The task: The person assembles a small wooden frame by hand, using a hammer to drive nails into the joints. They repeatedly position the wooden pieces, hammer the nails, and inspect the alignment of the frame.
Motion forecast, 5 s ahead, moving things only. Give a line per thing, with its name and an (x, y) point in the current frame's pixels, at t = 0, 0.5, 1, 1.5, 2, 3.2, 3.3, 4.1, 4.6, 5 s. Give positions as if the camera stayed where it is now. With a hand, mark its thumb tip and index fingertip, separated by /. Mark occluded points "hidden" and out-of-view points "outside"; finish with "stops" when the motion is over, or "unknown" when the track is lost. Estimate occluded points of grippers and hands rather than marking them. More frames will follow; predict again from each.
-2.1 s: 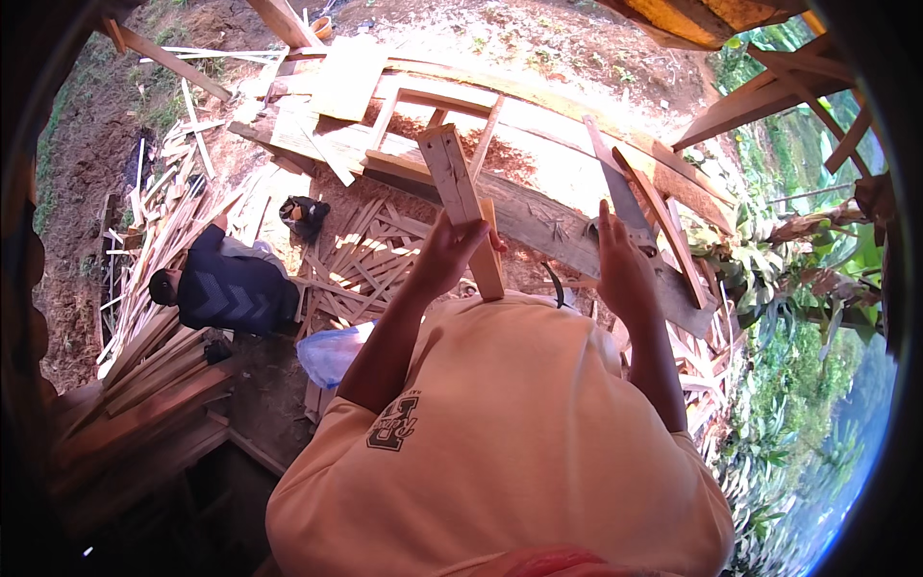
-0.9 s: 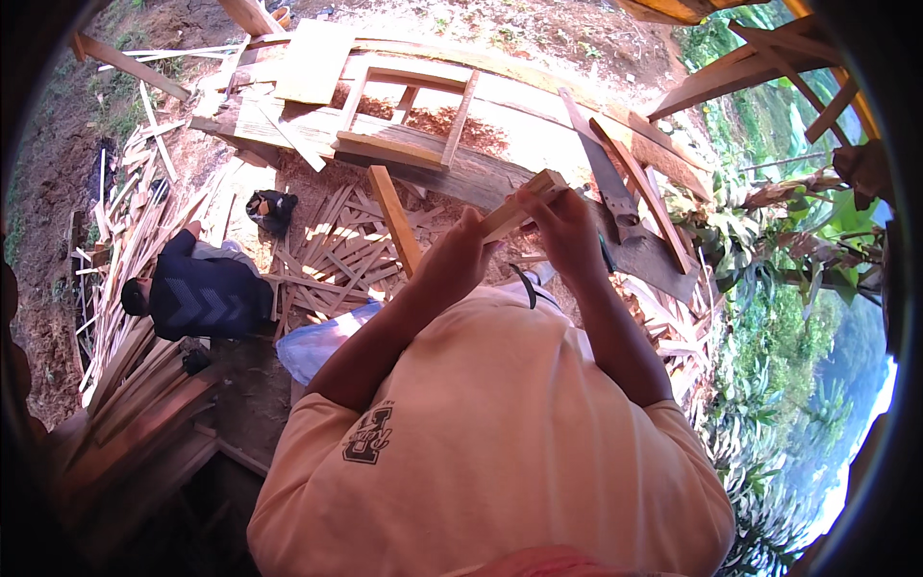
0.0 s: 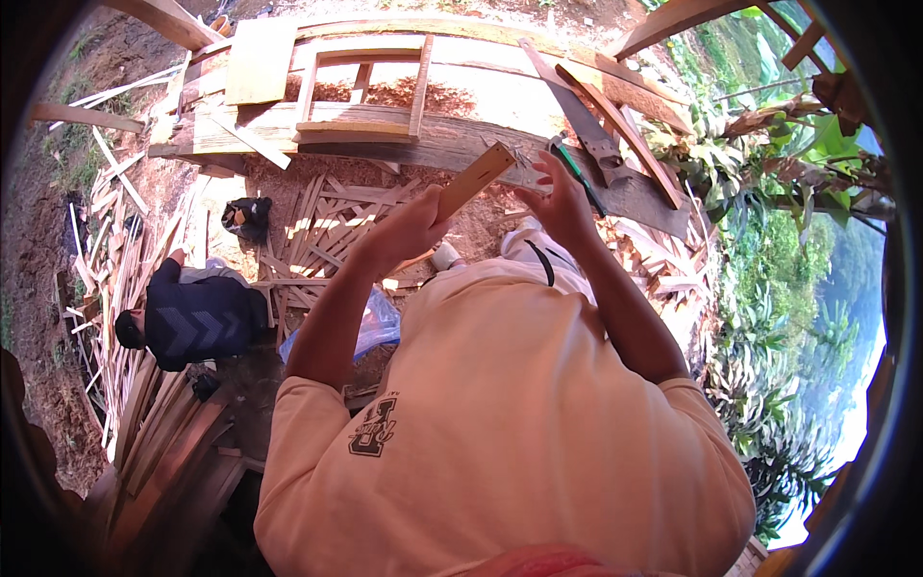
L-shaped wooden piece: (450, 199) (468, 217) (473, 255) (430, 215) (427, 205) (425, 187) (425, 187) (432, 179) (433, 181) (426, 186)
left hand: (451, 223)/(441, 207) (462, 242)/(455, 214) (480, 261)/(467, 251) (441, 219)/(423, 226) (441, 207)/(425, 208) (437, 187)/(418, 194) (436, 188)/(418, 194) (444, 185)/(427, 188) (447, 186)/(430, 191) (452, 175)/(427, 166)
right hand: (514, 192)/(540, 155) (525, 217)/(520, 191) (521, 244)/(516, 239) (588, 195)/(588, 197) (559, 198)/(565, 206) (505, 163)/(509, 165) (505, 165)/(509, 165) (475, 142)/(467, 130) stops

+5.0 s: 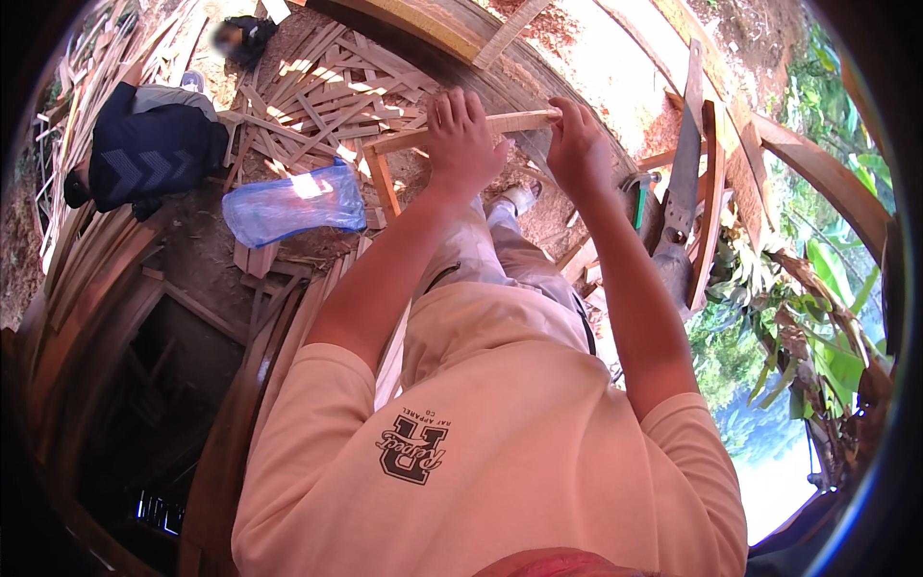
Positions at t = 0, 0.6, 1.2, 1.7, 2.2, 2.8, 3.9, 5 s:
green-handled claw hammer: (640, 206) (640, 206) (640, 206) (640, 206) (640, 206) (640, 206) (611, 199) (587, 199)
left hand: (503, 133)/(479, 106) (537, 132)/(537, 119) (544, 127)/(546, 114) (549, 128)/(549, 120) (547, 128)/(547, 123) (550, 126)/(553, 120) (541, 126)/(543, 123) (541, 129)/(545, 125)
right hand: (558, 124)/(555, 104) (558, 128)/(557, 106) (554, 130)/(554, 106) (558, 125)/(558, 101) (557, 124)/(558, 105) (562, 143)/(575, 111) (611, 247)/(620, 228) (592, 238)/(600, 218)

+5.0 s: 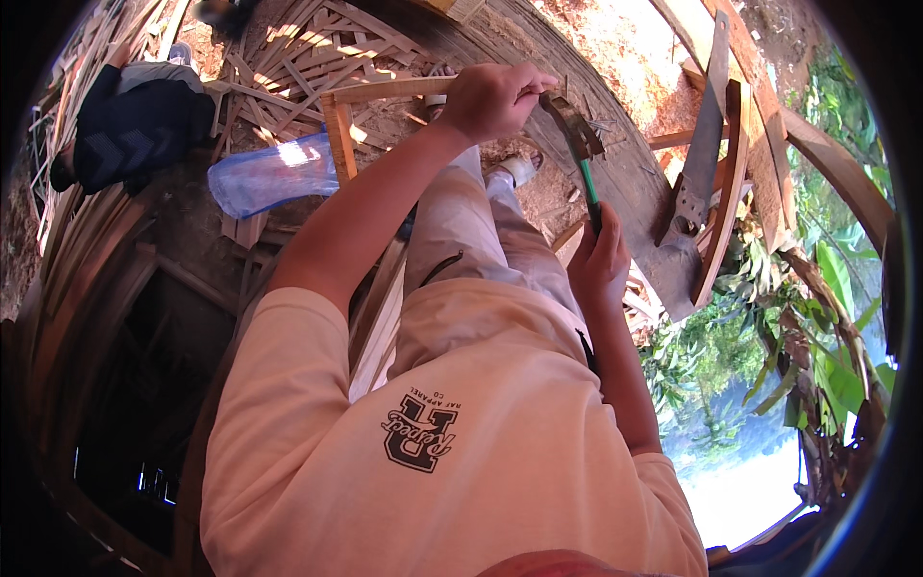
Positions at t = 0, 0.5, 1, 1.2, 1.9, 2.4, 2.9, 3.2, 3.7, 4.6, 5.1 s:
L-shaped wooden piece: (430, 87) (433, 85) (437, 86) (435, 81) (602, 123) (584, 193) (577, 198) (582, 201) stops
green-handled claw hammer: (587, 176) (588, 156) (582, 150) (576, 147) (661, 312) (589, 377) (648, 317) (650, 323) (649, 319) (660, 336) (639, 301)
left hand: (535, 93)/(540, 89) (534, 93)/(534, 87) (496, 100)/(503, 64) (438, 106)/(419, 76) (609, 150)/(597, 116) (599, 217)/(590, 193) (591, 217)/(579, 195) (597, 220)/(584, 198) (596, 219)/(583, 198) (597, 224)/(587, 204) (598, 226)/(587, 207)
right hand: (590, 222)/(601, 200) (586, 215)/(597, 191) (583, 212)/(594, 186) (574, 215)/(584, 184) (617, 317)/(626, 309) (551, 362)/(550, 362) (604, 326)/(621, 319) (607, 326)/(623, 322) (603, 321)/(614, 316) (612, 333)/(627, 332) (599, 314)/(609, 311)

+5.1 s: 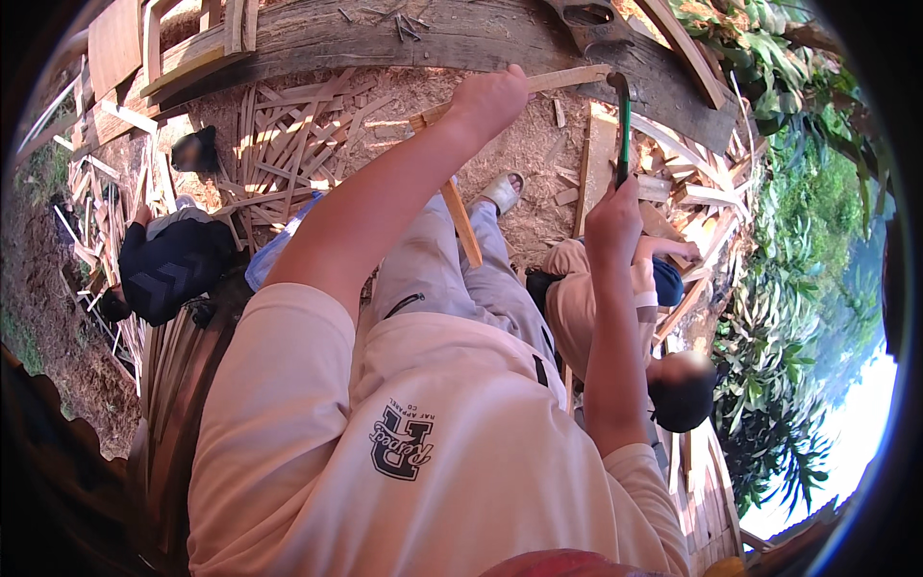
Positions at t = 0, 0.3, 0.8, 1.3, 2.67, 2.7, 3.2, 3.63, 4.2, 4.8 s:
L-shaped wooden piece: (498, 89) (497, 91) (499, 81) (499, 89) (499, 87) (496, 84) (485, 80) (498, 68) (291, 42) (132, 172)
green-handled claw hammer: (625, 133) (610, 128) (694, 159) (613, 125) (638, 120) (653, 119) (685, 221) (682, 280) (676, 214) (589, 90)
left hand: (530, 99)/(505, 90) (532, 94)/(505, 86) (525, 91)/(504, 84) (532, 99)/(505, 89) (520, 89)/(503, 83) (521, 89)/(502, 83) (522, 84)/(491, 76) (523, 19)/(524, 77) (348, 25)/(313, 29) (112, 154)/(127, 142)
right hand: (610, 190)/(622, 180) (600, 181)/(611, 172) (628, 174)/(636, 177) (596, 171)/(604, 176) (617, 166)/(625, 172) (623, 162)/(631, 168) (637, 262)/(633, 267) (637, 301)/(627, 308) (639, 233)/(631, 244) (583, 126)/(582, 135)

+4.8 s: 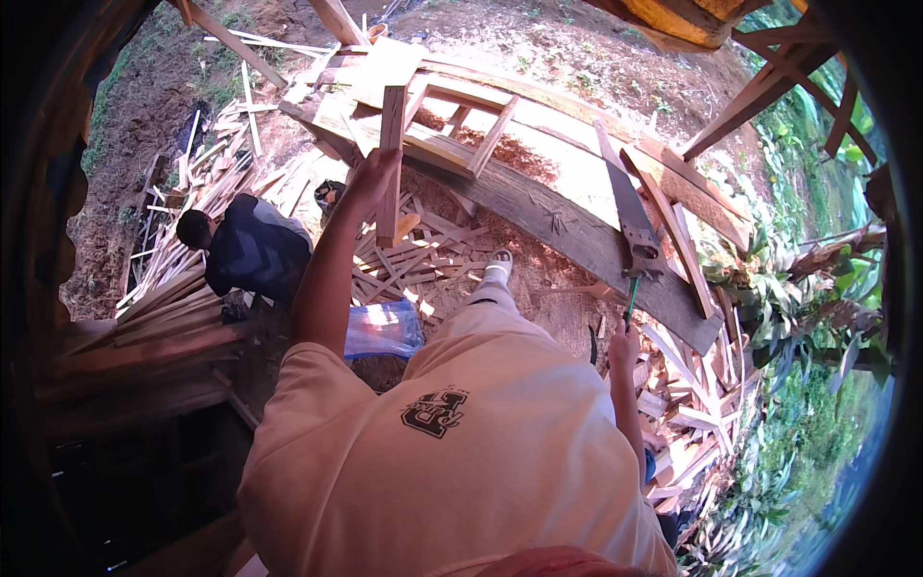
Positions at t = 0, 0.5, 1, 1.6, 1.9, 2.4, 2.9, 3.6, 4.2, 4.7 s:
L-shaped wooden piece: (389, 173) (413, 143) (387, 137) (376, 108) (383, 84) (410, 92) (424, 86) (455, 98) (462, 99) (465, 100)
green-handled claw hammer: (632, 299) (617, 259) (611, 268) (603, 241) stops
left hand: (398, 152)/(395, 155) (420, 127)/(423, 135) (396, 123)/(395, 133) (396, 96)/(390, 95) (399, 65)/(401, 74) (427, 94)/(434, 79) (428, 88)/(439, 82) (451, 95)/(458, 94) (461, 99)/(462, 101) (461, 100)/(462, 102)
right hand: (620, 321)/(618, 329) (614, 285)/(621, 286) (608, 297)/(616, 296) (605, 238)/(617, 233) (476, 191)/(481, 156) (412, 213)/(431, 209) (478, 199)/(487, 180) (474, 190)/(467, 181) stops

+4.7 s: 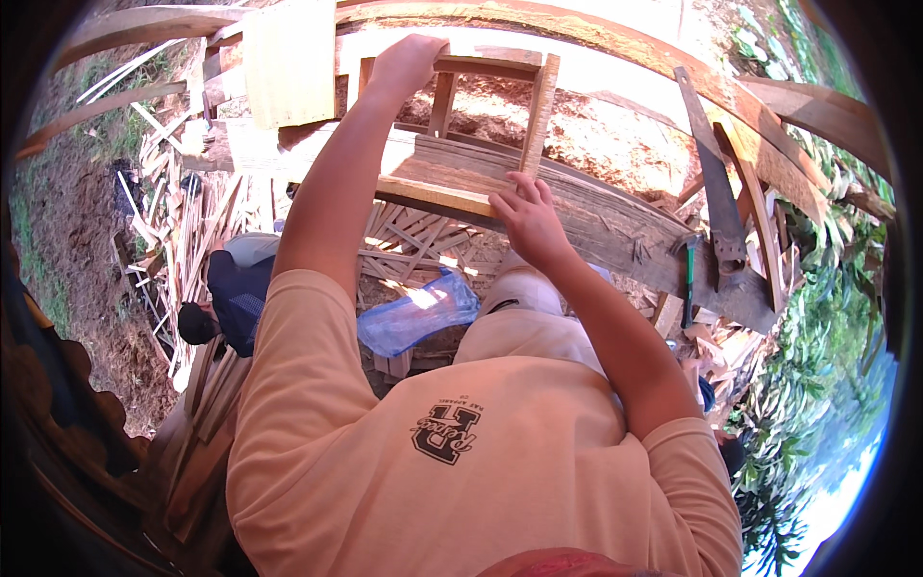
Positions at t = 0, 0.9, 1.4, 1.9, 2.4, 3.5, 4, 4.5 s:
L-shaped wooden piece: (440, 49) (436, 50) (438, 42) (433, 45) (393, 96) (660, 313) (697, 297) (703, 311)
L-shaped wooden piece: (537, 127) (537, 127) (537, 127) (525, 164) (480, 301) (683, 497) (728, 512) (782, 450)
left hand: (434, 53)/(436, 52) (550, 90)/(505, 44) (534, 75)/(494, 35) (534, 69)/(494, 34) (483, 145)/(445, 112) (698, 380)/(689, 356) (754, 397)/(742, 360) (799, 390)/(793, 344)
right hand: (510, 216)/(496, 201) (531, 237)/(525, 207) (666, 336)/(685, 326) (634, 373)/(643, 371) (685, 260)/(700, 243) (678, 325)/(685, 318) (722, 299)/(728, 295) (721, 308)/(732, 299)

